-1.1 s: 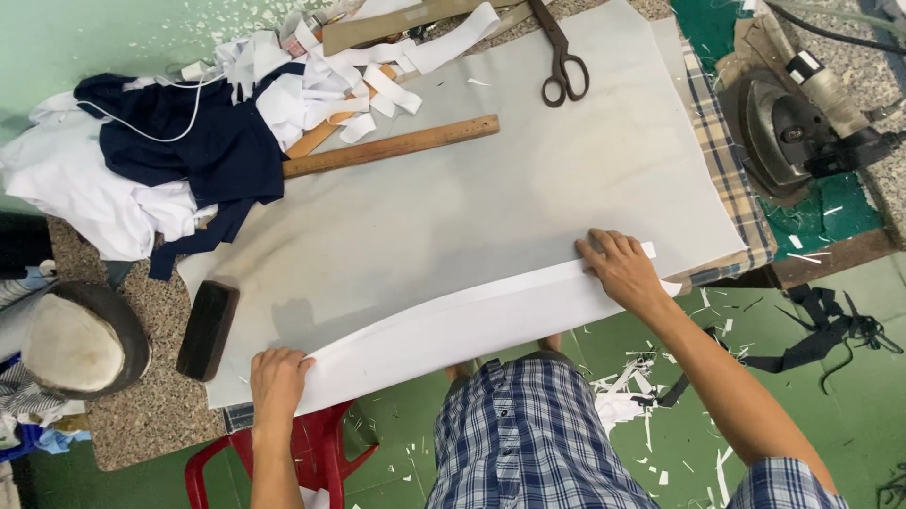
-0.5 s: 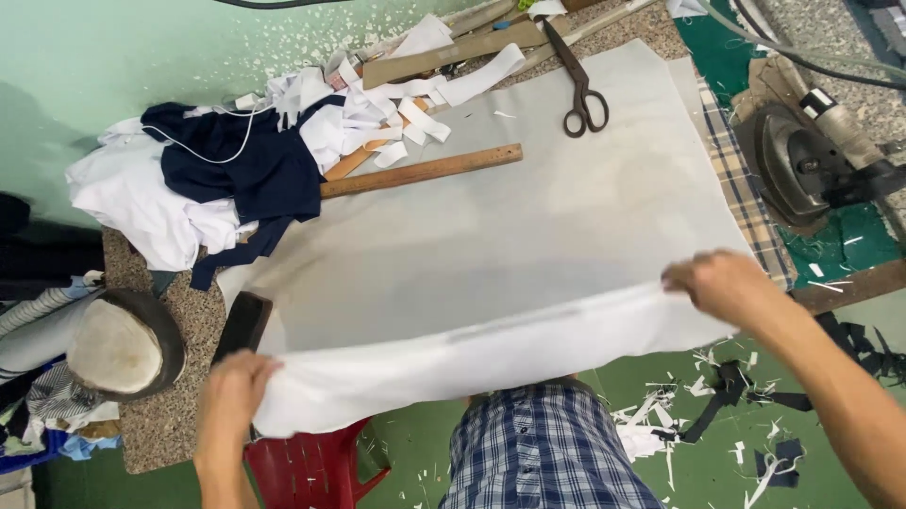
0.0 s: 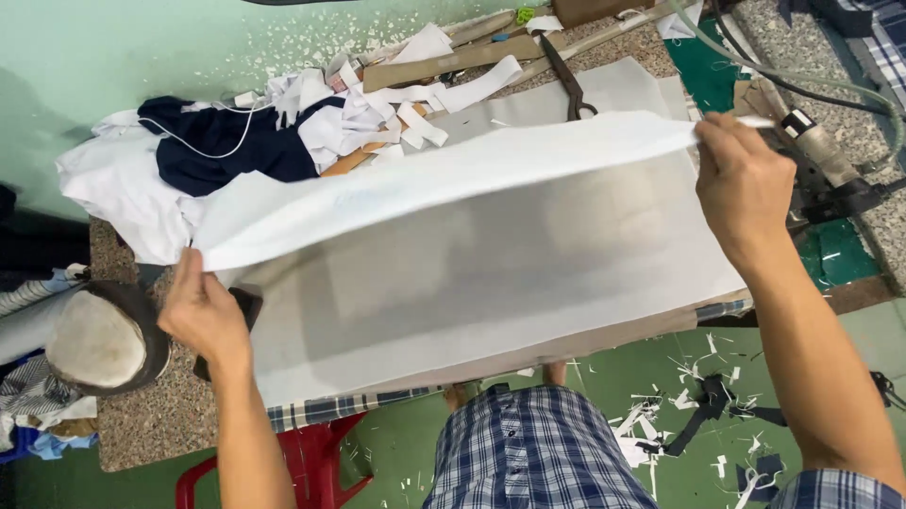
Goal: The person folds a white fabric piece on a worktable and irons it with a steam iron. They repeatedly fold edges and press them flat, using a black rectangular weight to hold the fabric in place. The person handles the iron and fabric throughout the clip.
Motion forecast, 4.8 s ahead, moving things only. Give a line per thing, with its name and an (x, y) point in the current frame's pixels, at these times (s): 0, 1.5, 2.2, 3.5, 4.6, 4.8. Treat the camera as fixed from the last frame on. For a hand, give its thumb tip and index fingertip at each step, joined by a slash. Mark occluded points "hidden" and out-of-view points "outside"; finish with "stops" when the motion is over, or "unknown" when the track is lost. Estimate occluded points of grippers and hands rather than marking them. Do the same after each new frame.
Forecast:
white fabric shirt panel: (439, 173) (463, 276) (445, 257) stops
steam iron: (810, 177) (810, 177) (810, 177) (552, 298) (349, 342) (346, 343)
black rectangular weight: (243, 311) (243, 311) (243, 311) (243, 311) (213, 321) (226, 327)
left hand: (201, 268)/(194, 246) (480, 353)/(475, 319) (479, 317)/(462, 287) (413, 342)/(388, 322) (245, 324)/(209, 309) (260, 329)/(220, 316)
right hand: (702, 130)/(698, 125) (502, 348)/(497, 331) (714, 259)/(722, 243) (551, 313)/(545, 283) (330, 365)/(349, 333) (329, 366)/(344, 338)

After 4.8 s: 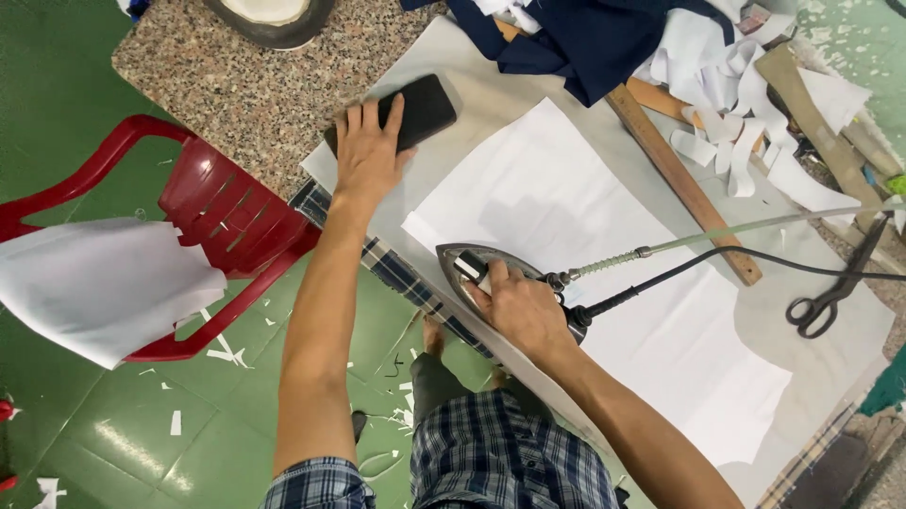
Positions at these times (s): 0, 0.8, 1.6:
steam iron: (500, 287) (501, 302) (425, 235)
black rectangular weight: (399, 119) (579, 412) (537, 334)
left hand: (413, 151)/(400, 96) (581, 438)/(595, 405) (527, 341)/(562, 329)
right hand: (469, 290)/(494, 273) (470, 299)/(495, 281) (385, 234)/(418, 215)

